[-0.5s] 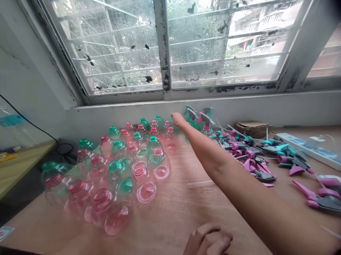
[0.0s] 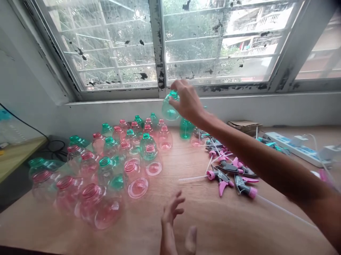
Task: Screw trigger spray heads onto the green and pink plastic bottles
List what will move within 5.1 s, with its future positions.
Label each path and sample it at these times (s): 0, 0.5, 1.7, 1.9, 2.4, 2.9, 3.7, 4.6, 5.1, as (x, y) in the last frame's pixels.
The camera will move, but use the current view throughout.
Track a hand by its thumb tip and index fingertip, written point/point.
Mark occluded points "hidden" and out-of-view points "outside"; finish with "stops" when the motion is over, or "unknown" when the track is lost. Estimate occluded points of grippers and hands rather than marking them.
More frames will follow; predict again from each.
green plastic bottle: (171, 107) (218, 243) (190, 203) (192, 207) (216, 225) (228, 225) (226, 224) (226, 226) (234, 233)
teal and grey trigger spray head: hidden hidden (318, 248) outside (268, 234) (278, 237) (277, 236) (275, 236) (277, 238)
left hand: (188, 225)/(176, 201) (211, 254)/(188, 205) (169, 198)/(183, 196) (168, 198)/(182, 203) (192, 213)/(193, 193) (208, 248)/(188, 194) (218, 245)/(195, 193) (216, 245)/(191, 190) (220, 251)/(191, 188)
right hand: (173, 98)/(170, 92) (217, 205)/(213, 194) (309, 219)/(280, 207) (305, 235)/(275, 226) (259, 229)/(246, 218) (261, 232)/(252, 223) (260, 233)/(252, 225) (261, 236)/(249, 225) (265, 239)/(254, 229)

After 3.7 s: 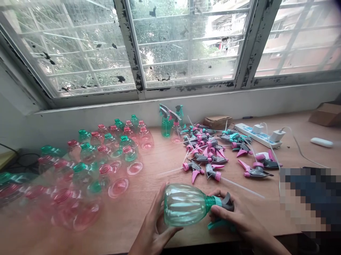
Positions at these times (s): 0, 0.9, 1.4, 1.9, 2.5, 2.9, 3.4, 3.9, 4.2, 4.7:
teal and grey trigger spray head: (224, 208) (222, 207) (222, 209) (222, 209) (221, 213) (221, 212) (221, 208) (221, 209) (221, 210) (225, 217)
left hand: (180, 224)/(166, 186) (180, 224)/(163, 184) (180, 227)/(162, 182) (182, 233)/(164, 182) (180, 228)/(165, 185) (181, 228)/(166, 184) (185, 228)/(168, 177) (183, 234)/(168, 178) (184, 218)/(179, 188) (184, 228)/(167, 187)

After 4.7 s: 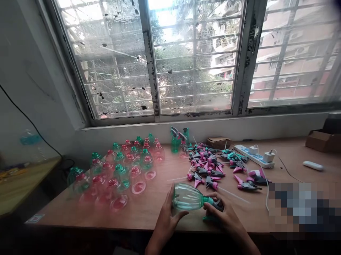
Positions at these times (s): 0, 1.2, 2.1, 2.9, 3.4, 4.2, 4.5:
green plastic bottle: (189, 198) (188, 194) (186, 191) stops
left hand: (188, 210)/(177, 184) (185, 203)/(180, 192) (184, 202)/(176, 184) (180, 198)/(176, 184) stops

